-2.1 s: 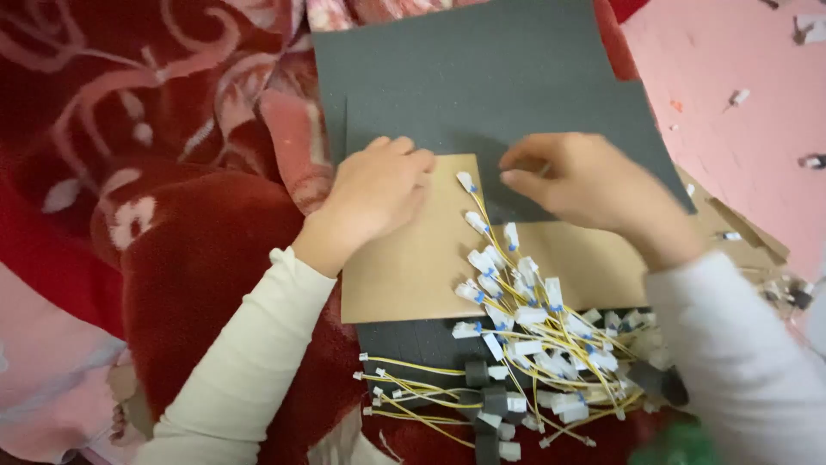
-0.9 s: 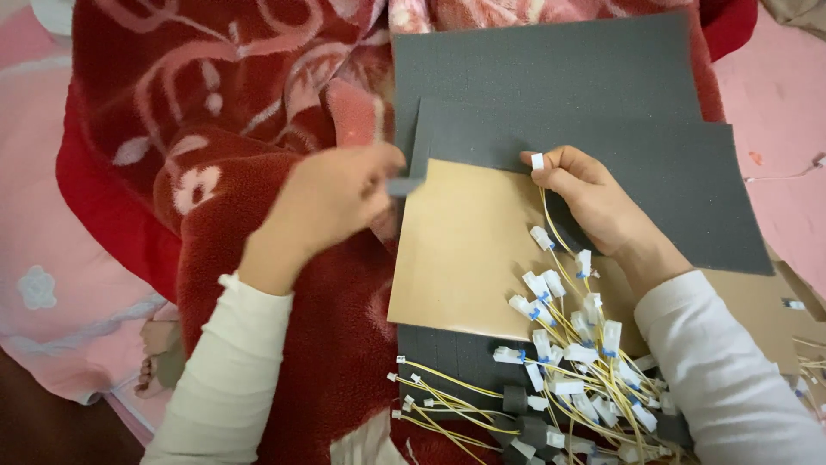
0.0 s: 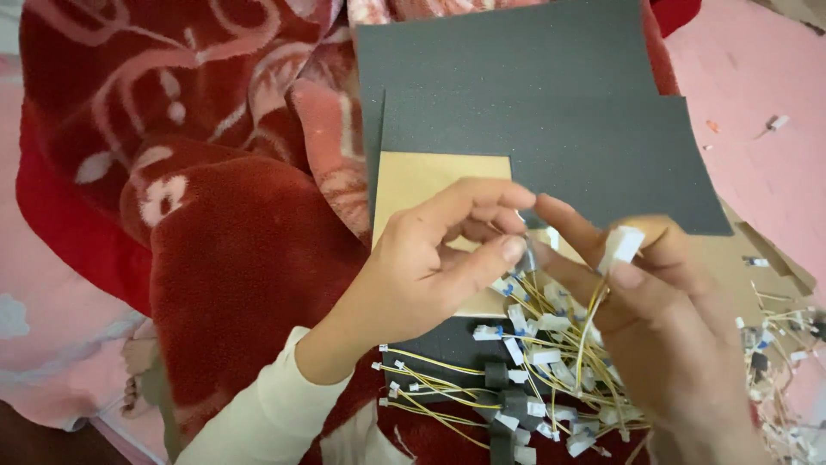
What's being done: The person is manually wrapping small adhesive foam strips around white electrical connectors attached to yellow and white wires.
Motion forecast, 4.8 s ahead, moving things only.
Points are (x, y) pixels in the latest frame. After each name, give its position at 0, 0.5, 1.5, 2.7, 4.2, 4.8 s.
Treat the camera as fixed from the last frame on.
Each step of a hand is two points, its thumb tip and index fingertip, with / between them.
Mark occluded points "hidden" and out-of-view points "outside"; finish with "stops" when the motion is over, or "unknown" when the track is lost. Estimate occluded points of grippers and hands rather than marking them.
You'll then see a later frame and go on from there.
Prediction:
yellow and white wire with white connector: (617, 253) (649, 259) (585, 304) (593, 297) (560, 303) (575, 320)
dark gray foam strip: (527, 253) (517, 273) (520, 329) (532, 331) (588, 257) (580, 257)
left hand: (514, 247)/(529, 204) (527, 297)/(545, 262) (552, 297)/(573, 211) (571, 290)/(579, 246) (524, 291)/(548, 264) (591, 294)/(506, 289)
right hand: (613, 260)/(607, 270) (651, 273)/(618, 259) (576, 318)/(585, 271) (585, 316)/(596, 303) (574, 323)/(570, 331) (563, 331)/(582, 320)

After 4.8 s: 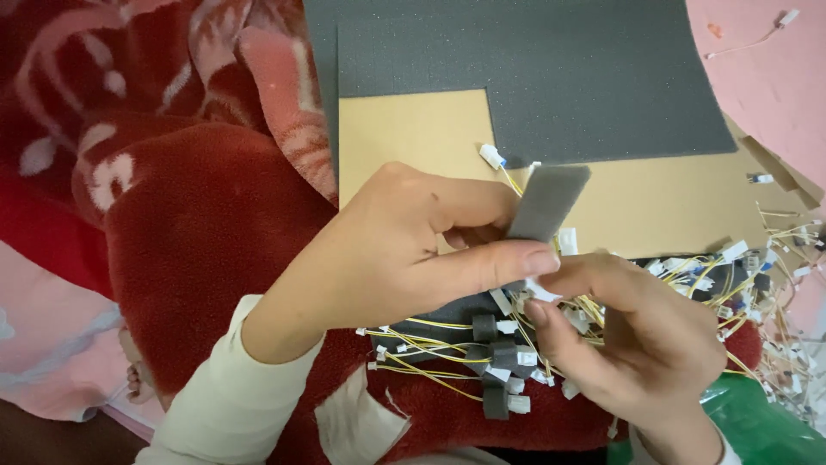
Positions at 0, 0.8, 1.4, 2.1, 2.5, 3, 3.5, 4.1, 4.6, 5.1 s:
yellow and white wire with white connector: (539, 288) (560, 286) (571, 297) (573, 294) (573, 295) (567, 292) (553, 309) (500, 394) (507, 415) (507, 415)
dark gray foam strip: (542, 213) (537, 263) (534, 277) (528, 284) (525, 287) (525, 291) (514, 311) (471, 380) (478, 389) (478, 389)
yellow and white wire with white connector: hidden hidden hidden hidden hidden hidden hidden (598, 268) (584, 278) (628, 113)
left hand: (550, 261)/(453, 263) (529, 299)/(532, 285) (537, 311)/(554, 270) (538, 315)/(552, 278) (533, 319)/(551, 274) (528, 318)/(556, 264) (517, 327)/(508, 318) (484, 395)/(480, 372) (491, 138)/(501, 147) (501, 148)/(502, 135)
right hand: (532, 297)/(552, 283) (553, 311)/(571, 283) (546, 314)/(564, 300) (546, 313)/(570, 277) (549, 315)/(571, 281) (549, 308)/(564, 283) (537, 330)/(532, 310) (594, 283)/(604, 280) (567, 298)/(570, 318) (689, 104)/(678, 109)

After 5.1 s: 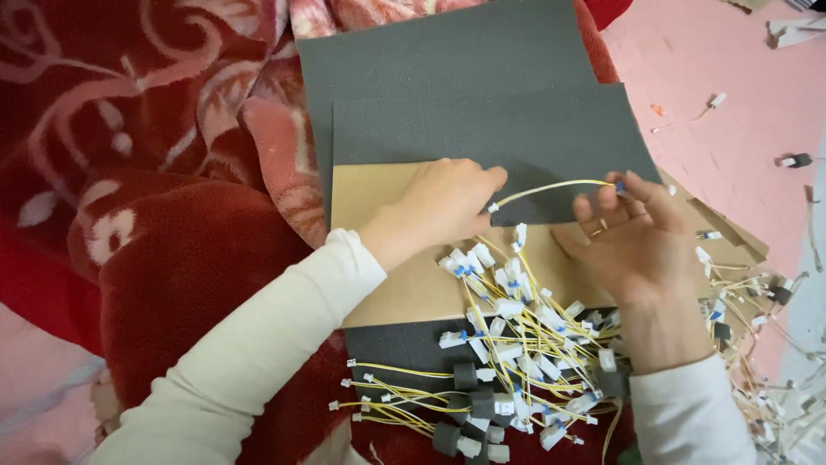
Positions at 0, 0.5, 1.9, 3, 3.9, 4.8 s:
yellow and white wire with white connector: (578, 183) (570, 157) (561, 253) (547, 261) (536, 270) (493, 310)
dark gray foam strip: hidden (377, 199) (533, 252) (531, 250) (517, 250) (495, 255)
left hand: (476, 208)/(476, 198) (335, 212)/(340, 181) (533, 275)/(516, 279) (533, 262)/(522, 280) (527, 261)/(503, 285) (503, 234)/(413, 264)
right hand: (625, 179)/(617, 182) (626, 173)/(617, 173) (552, 261)/(538, 237) (565, 260)/(556, 274) (559, 266)/(538, 275) (507, 330)/(514, 315)

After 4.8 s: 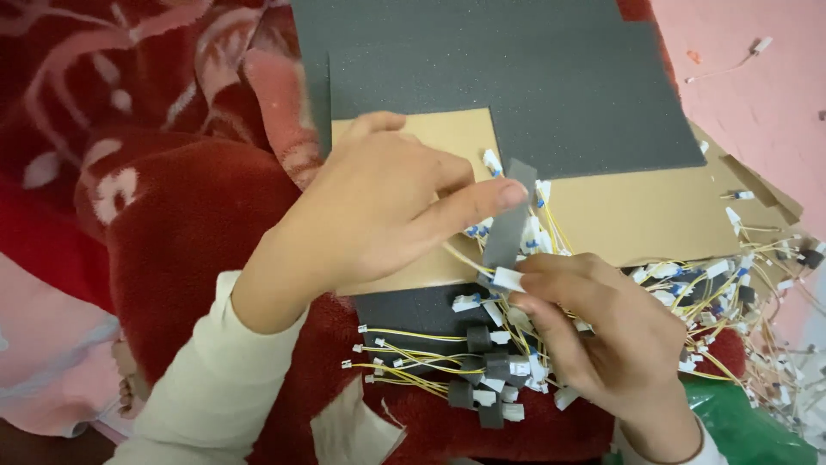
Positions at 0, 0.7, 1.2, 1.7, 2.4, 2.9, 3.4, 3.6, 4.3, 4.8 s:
yellow and white wire with white connector: (505, 278) (549, 272) (573, 255) (555, 273) (555, 280) (554, 282) (562, 281) (569, 277) (559, 281) (551, 281)
dark gray foam strip: (508, 217) (557, 201) (559, 281) (552, 261) (531, 269) (532, 257) (535, 266) (538, 279) (529, 282) (519, 284)
left hand: (519, 193)/(416, 227) (547, 241)/(498, 260) (556, 309)/(560, 259) (537, 283)/(542, 252) (537, 300)/(548, 265) (524, 271)/(506, 285) (530, 277)/(547, 260) (535, 305)/(551, 261) (530, 317)/(539, 265) (530, 315)/(546, 256)
right hand: (520, 300)/(527, 284) (554, 283)/(571, 270) (586, 264)/(586, 250) (553, 297)/(567, 272) (552, 298)/(566, 272) (548, 299)/(564, 272) (559, 296)/(574, 270) (568, 289)/(579, 264) (555, 298)/(566, 270) (547, 289)/(558, 273)

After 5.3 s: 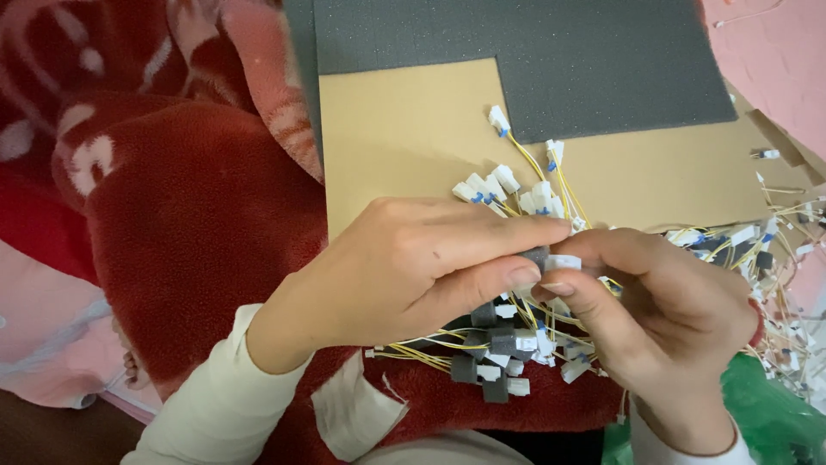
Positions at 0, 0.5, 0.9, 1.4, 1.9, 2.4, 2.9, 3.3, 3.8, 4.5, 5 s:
yellow and white wire with white connector: (560, 262) (563, 263) (551, 267) (561, 266) (528, 287) (512, 389) (476, 452) stops
dark gray foam strip: (533, 258) (530, 262) (523, 272) (526, 266) (518, 285) (489, 401) (508, 447) stops
yellow and white wire with white connector: hidden hidden hidden hidden hidden hidden hidden (582, 292) (613, 224) (562, 224) (532, 300)
dark gray foam strip: hidden hidden hidden hidden hidden hidden hidden hidden hidden (460, 63) (493, 170)
left hand: (521, 272)/(564, 230) (517, 275)/(546, 227) (515, 244)/(531, 238) (529, 295)/(540, 246) (520, 294)/(511, 300) (480, 414)/(482, 390) (493, 276)/(502, 270) (495, 254)/(510, 249) (538, 117)/(550, 71) (400, 67)/(433, 15) (454, 163)/(514, 84)
right hand: (554, 272)/(569, 252) (564, 277)/(577, 253) (551, 278)/(562, 260) (561, 281)/(576, 237) (538, 291)/(533, 291) (579, 281)/(573, 274) (580, 255)/(562, 237) (616, 283)/(561, 251) (608, 248)/(610, 213) (561, 238)/(552, 216) (527, 321)/(508, 288)

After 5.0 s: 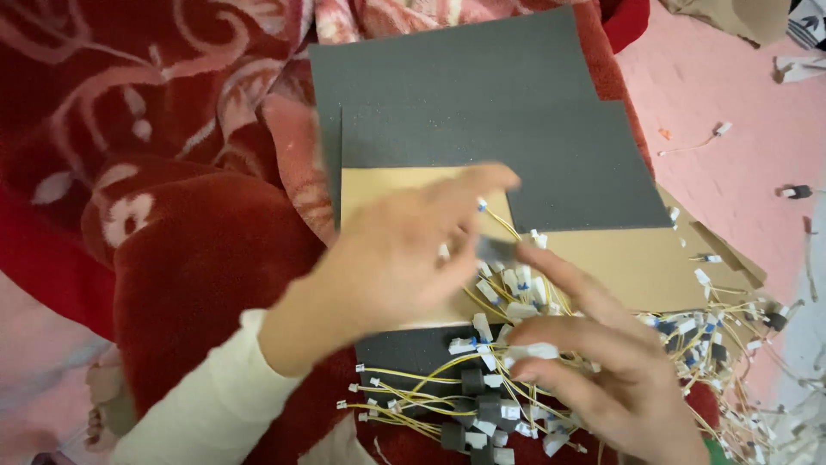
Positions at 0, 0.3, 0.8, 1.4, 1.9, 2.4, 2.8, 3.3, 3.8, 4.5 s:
yellow and white wire with white connector: (523, 351) (535, 380) (609, 294) (564, 293) (572, 306) (552, 296) (555, 296) (555, 296) (558, 305) (530, 319)
dark gray foam strip: (494, 249) (514, 284) (474, 238) (509, 313) (523, 326) (535, 279) (537, 279) (538, 279) (545, 284) hidden
left hand: (464, 242)/(511, 193) (511, 262)/(526, 226) (483, 243)/(497, 223) (540, 288)/(537, 226) (553, 296)/(549, 250) (540, 287)/(538, 246) (541, 287)/(540, 246) (541, 287)/(541, 242) (548, 292)/(547, 244) (548, 297)/(547, 253)
right hand: (518, 368)/(504, 342) (528, 390)/(514, 373) (596, 290)/(596, 274) (550, 311)/(585, 289) (568, 316)/(585, 308) (558, 308)/(558, 288) (559, 309)/(558, 293) (559, 308)/(560, 292) (571, 319)/(564, 301) (530, 341)/(532, 326)

